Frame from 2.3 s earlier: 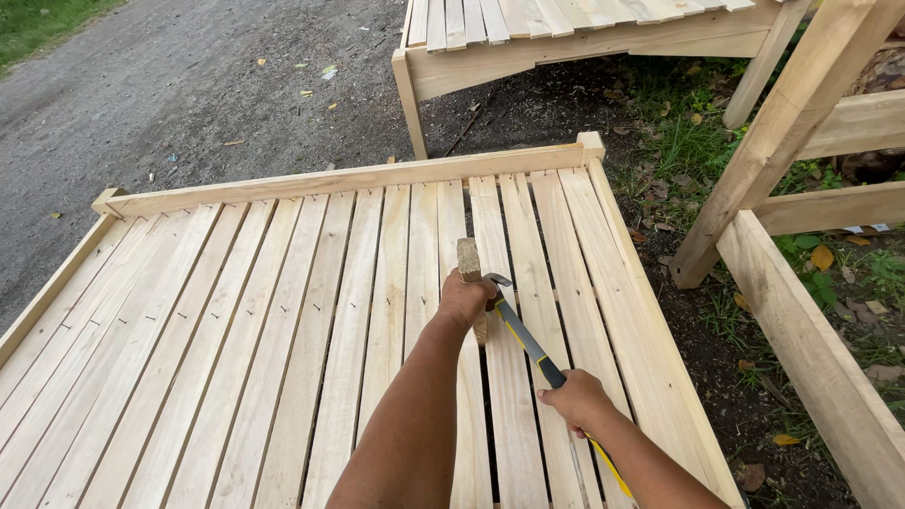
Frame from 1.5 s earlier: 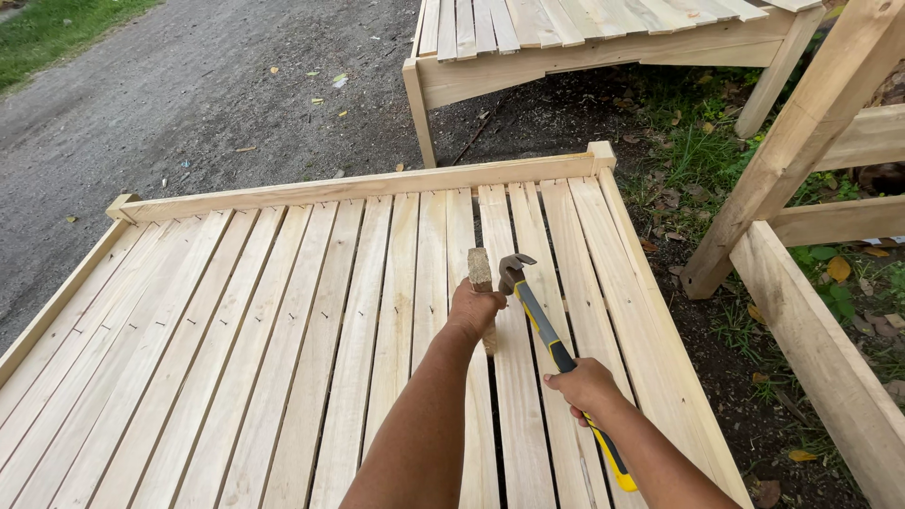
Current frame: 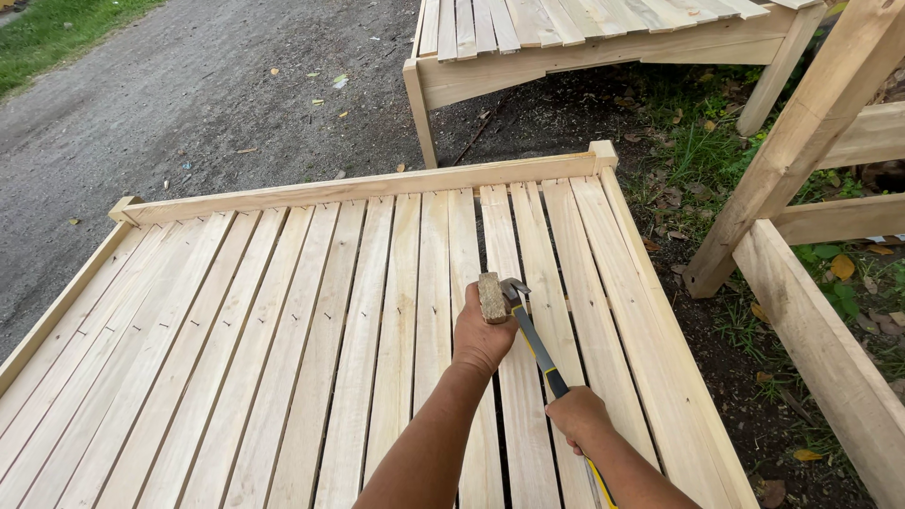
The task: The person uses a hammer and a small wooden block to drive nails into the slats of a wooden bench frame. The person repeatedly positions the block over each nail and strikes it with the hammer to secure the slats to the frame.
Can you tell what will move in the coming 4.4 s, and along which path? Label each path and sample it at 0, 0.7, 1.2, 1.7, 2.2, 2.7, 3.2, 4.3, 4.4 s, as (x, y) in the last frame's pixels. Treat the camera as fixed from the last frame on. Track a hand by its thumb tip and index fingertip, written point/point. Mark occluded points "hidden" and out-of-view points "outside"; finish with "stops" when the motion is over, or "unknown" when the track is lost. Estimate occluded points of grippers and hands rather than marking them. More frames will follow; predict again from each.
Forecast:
tapered wooden block: (492, 314) (491, 281) (510, 308) (522, 320) (477, 281) (476, 286) (395, 144) (427, 281) (426, 281)
left hand: (509, 316)/(489, 290) (504, 277)/(494, 260) (522, 312)/(505, 281) (537, 324)/(524, 286) (486, 269)/(478, 253) (495, 285)/(481, 253) (406, 126)/(379, 95) (446, 285)/(429, 255) (446, 284)/(428, 255)
right hand: (552, 406)/(560, 415) (554, 408)/(560, 415) (556, 410)/(562, 417) (545, 400)/(555, 407) (543, 399)/(557, 407) (543, 400)/(559, 409) (544, 400)/(561, 410) (538, 405)/(554, 415) (532, 391)/(550, 401)

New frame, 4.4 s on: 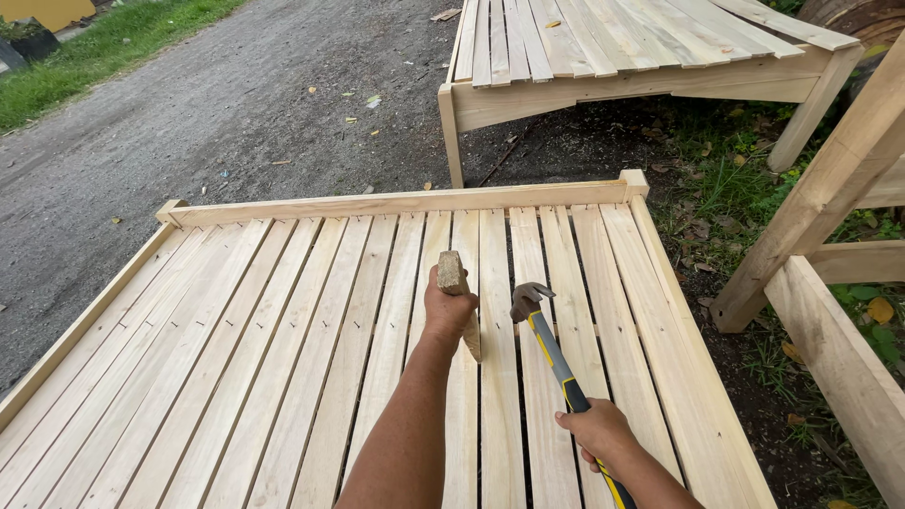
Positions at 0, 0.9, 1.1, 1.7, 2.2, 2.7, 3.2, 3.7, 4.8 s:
claw hammer with yellow and grey handle: (566, 378) (541, 338) (531, 346) (534, 358) (555, 416) (560, 401) (546, 352) (559, 339) (551, 335)
right hand: (557, 415)/(575, 426) (523, 375)/(540, 385) (517, 387)/(536, 392) (527, 399)/(545, 402) (568, 462)/(581, 460) (566, 446)/(584, 451) (537, 394)/(557, 397) (545, 378)/(564, 384) (538, 375)/(555, 382)

